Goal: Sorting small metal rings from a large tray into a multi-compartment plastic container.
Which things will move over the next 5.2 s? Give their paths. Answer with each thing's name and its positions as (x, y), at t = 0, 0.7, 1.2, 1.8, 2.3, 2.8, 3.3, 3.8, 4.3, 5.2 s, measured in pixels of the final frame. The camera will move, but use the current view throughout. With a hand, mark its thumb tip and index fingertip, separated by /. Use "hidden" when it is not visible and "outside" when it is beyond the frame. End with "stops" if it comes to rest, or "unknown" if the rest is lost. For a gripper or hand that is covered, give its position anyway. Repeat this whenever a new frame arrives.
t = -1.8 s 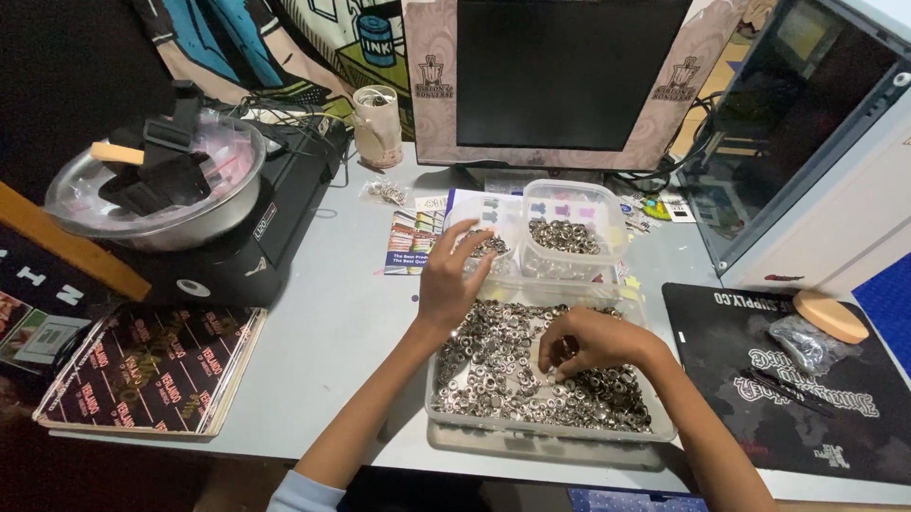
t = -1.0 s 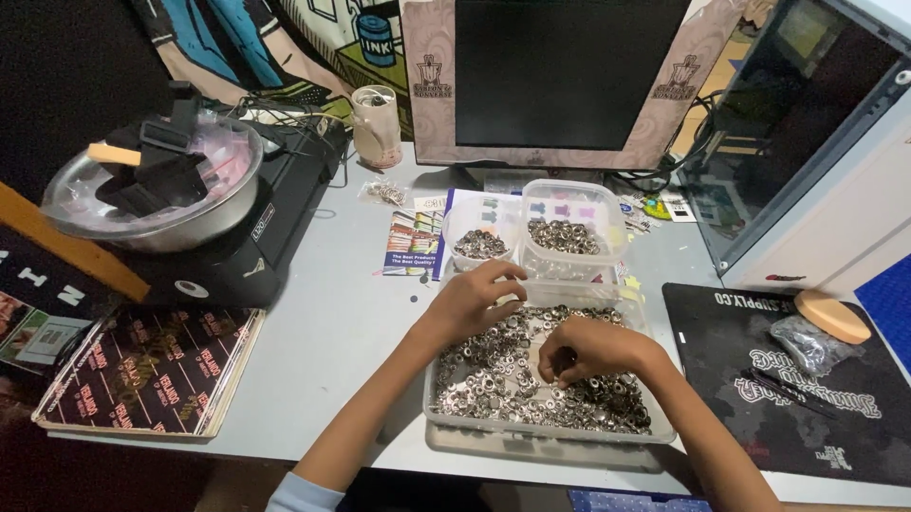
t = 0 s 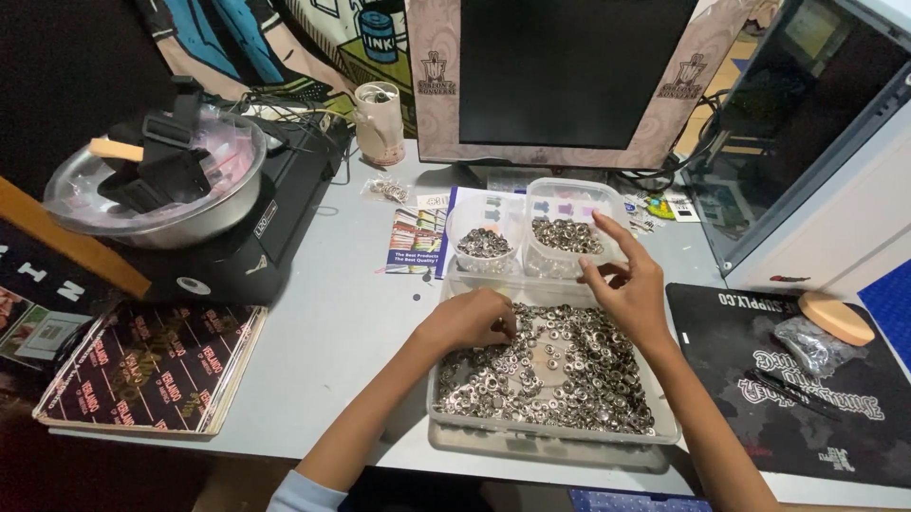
small silver metal ring: hidden (535, 340) (533, 320) (536, 313) (483, 248) hidden hidden hidden hidden hidden
small silver metal ring: hidden hidden hidden hidden hidden (577, 353) (557, 329) (545, 328) (542, 316) (531, 337)
left hand: (507, 341)/(512, 340) (513, 340)/(514, 329) (529, 330)/(530, 318) (530, 318)/(528, 311) (488, 252)/(483, 244) (519, 284)/(522, 262) (528, 323)/(529, 312) (538, 339)/(543, 323) (535, 323)/(547, 311) (519, 340)/(526, 332)
right hand: (585, 264)/(591, 214) (550, 350)/(535, 339) (545, 324)/(535, 319) (548, 318)/(539, 311) (591, 346)/(588, 338) (579, 361)/(574, 349) (554, 330)/(551, 326) (552, 336)/(547, 329) (554, 326)/(541, 316) (550, 368)/(532, 353)

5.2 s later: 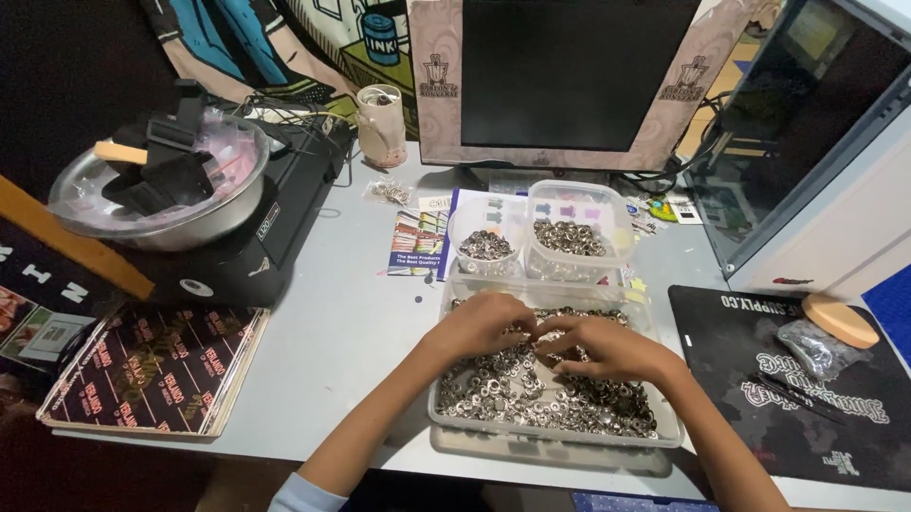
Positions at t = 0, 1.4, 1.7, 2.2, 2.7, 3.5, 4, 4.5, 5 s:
small silver metal ring: (532, 338) (534, 322) (530, 303) (505, 271) hidden hidden hidden hidden hidden
left hand: (521, 342)/(528, 334) (527, 334)/(531, 317) (533, 315)/(535, 287) (508, 272)/(506, 268) (504, 269)/(508, 258) (538, 434)/(505, 373) (513, 348)/(516, 323) (523, 326)/(531, 302) (522, 302)/(527, 287)
right hand: (552, 370)/(533, 355) (552, 338)/(534, 326) (554, 333)/(531, 303) (561, 313)/(550, 298) (569, 347)/(562, 320) (548, 414)/(555, 405) (530, 342)/(524, 334) (531, 313)/(532, 307) (531, 308)/(528, 296)

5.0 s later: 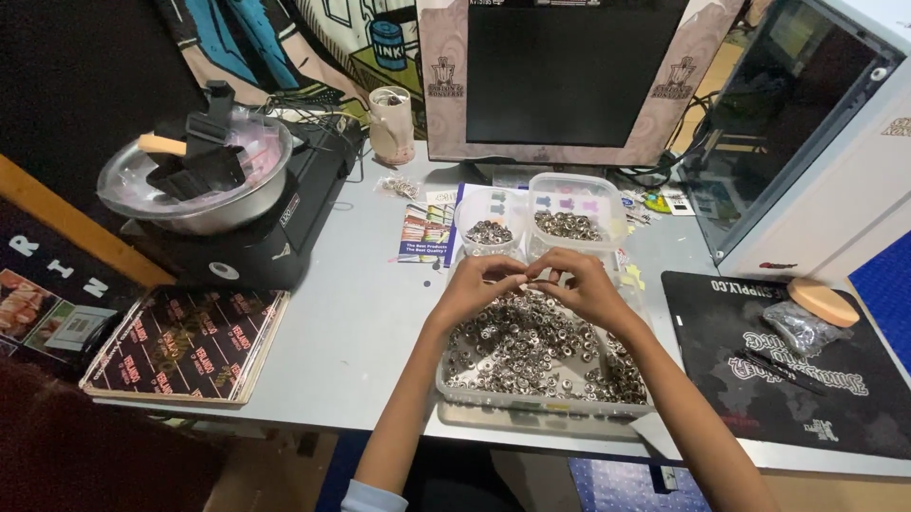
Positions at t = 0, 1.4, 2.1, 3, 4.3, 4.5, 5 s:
small silver metal ring: (524, 280) (535, 295) (556, 247) hidden hidden hidden hidden
small silver metal ring: hidden hidden (515, 320) (524, 274) hidden hidden hidden
left hand: (524, 281)/(528, 268) (530, 301)/(537, 285) (515, 327)/(521, 314) (518, 279)/(519, 257) (516, 330)/(524, 312) (515, 334)/(522, 317) (511, 329)/(514, 318)
right hand: (532, 287)/(529, 275) (539, 297)/(531, 290) (559, 261)/(549, 248) (530, 289)/(522, 272) (572, 248)/(570, 220) (570, 256)/(577, 214) (538, 344)/(533, 330)

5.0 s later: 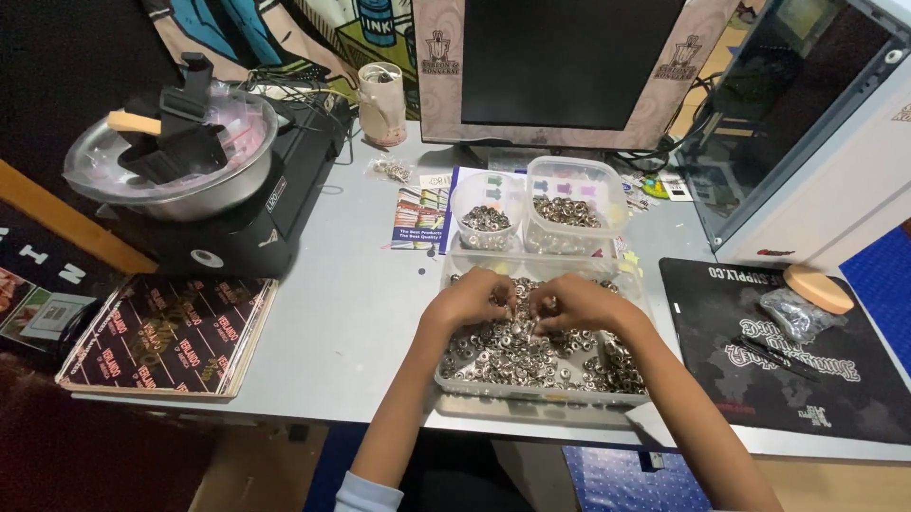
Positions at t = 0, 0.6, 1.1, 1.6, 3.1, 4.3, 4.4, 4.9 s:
small silver metal ring: (512, 311) (525, 288) (525, 278) (524, 270) hidden hidden hidden hidden
small silver metal ring: hidden hidden hidden hidden (524, 310) (521, 274) (518, 268) (475, 225)
left hand: (509, 318)/(512, 307) (522, 295)/(525, 284) (520, 279)/(524, 276) (522, 282)/(529, 256) (497, 250)/(493, 204) (518, 279)/(524, 263) (516, 274)/(519, 256) (477, 232)/(478, 220)
right hand: (537, 334)/(531, 319) (529, 294)/(524, 287) (532, 286)/(522, 276) (532, 275)/(520, 270) (538, 317)/(518, 306) (532, 286)/(530, 276) (533, 285)/(528, 272) (533, 298)/(522, 285)

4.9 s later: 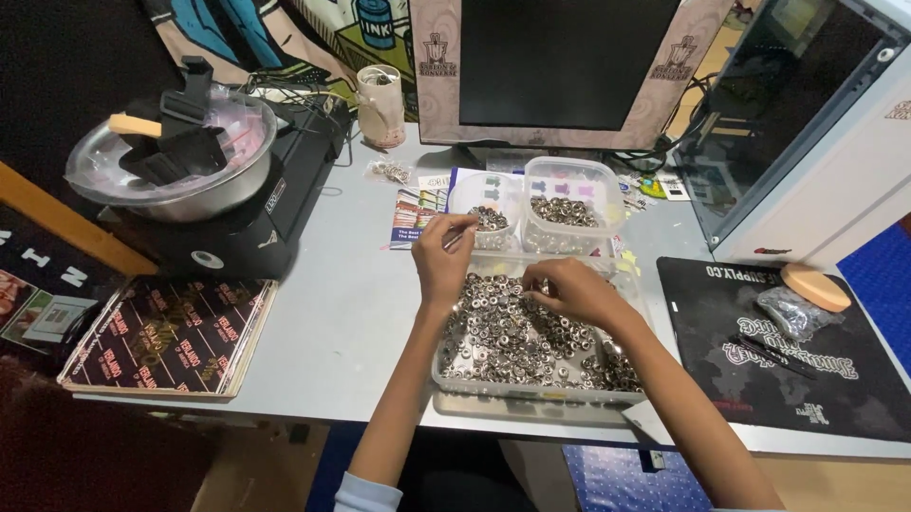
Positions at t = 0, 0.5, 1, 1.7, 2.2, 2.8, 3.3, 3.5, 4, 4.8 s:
small silver metal ring: hidden hidden (528, 303) (519, 265) (505, 251) hidden hidden hidden hidden hidden
small silver metal ring: hidden hidden hidden hidden hidden hidden (524, 283) (522, 271) (487, 242) hidden
left hand: (475, 232)/(476, 220) (505, 254)/(513, 245) (517, 268)/(525, 259) (517, 268)/(519, 252) (505, 255)/(507, 245) (513, 265)/(515, 255) (513, 270)/(516, 258) (520, 278)/(523, 258) (489, 243)/(488, 240) (520, 273)/(524, 259)
right hand: (532, 298)/(520, 285) (536, 324)/(531, 314) (534, 313)/(522, 298) (527, 280)/(521, 263) (529, 304)/(520, 294) (528, 308)/(527, 304) (533, 290)/(527, 285) (528, 272)/(526, 267) (532, 302)/(531, 294) (527, 283)/(525, 277)

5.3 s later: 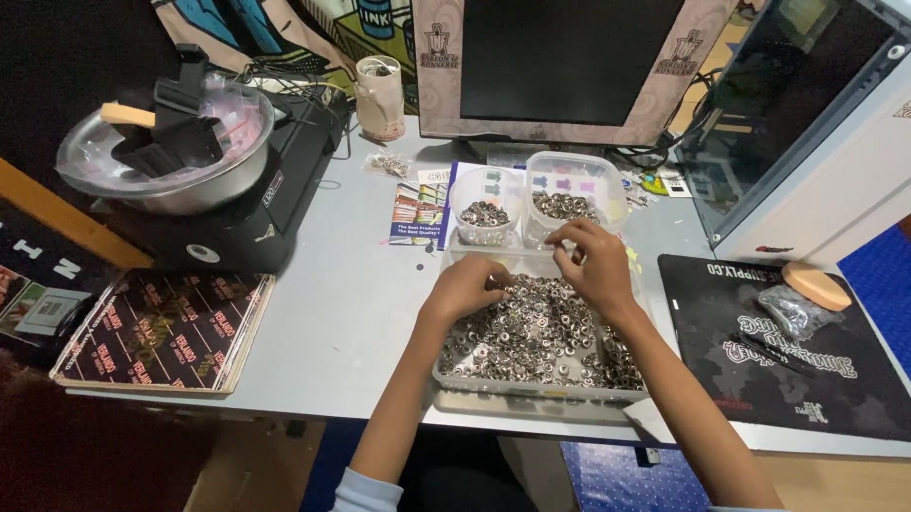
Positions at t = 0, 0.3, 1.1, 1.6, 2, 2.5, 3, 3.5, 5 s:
small silver metal ring: hidden hidden hidden (527, 297) (525, 267) (514, 255) hidden hidden hidden
left hand: (506, 296)/(510, 285) (503, 306)/(512, 294) (501, 285)/(513, 273) (473, 232)/(490, 230) (514, 261)/(522, 240) (512, 261)/(516, 248) (485, 238)/(495, 214) (501, 254)/(510, 245) (494, 249)/(507, 237)
right hand: (558, 249)/(548, 246) (568, 242)/(570, 200) (528, 304)/(520, 292) (530, 301)/(524, 288) (536, 279)/(527, 266) (531, 274)/(524, 259) (532, 300)/(520, 291) (532, 300)/(528, 289) (528, 302)/(522, 296)

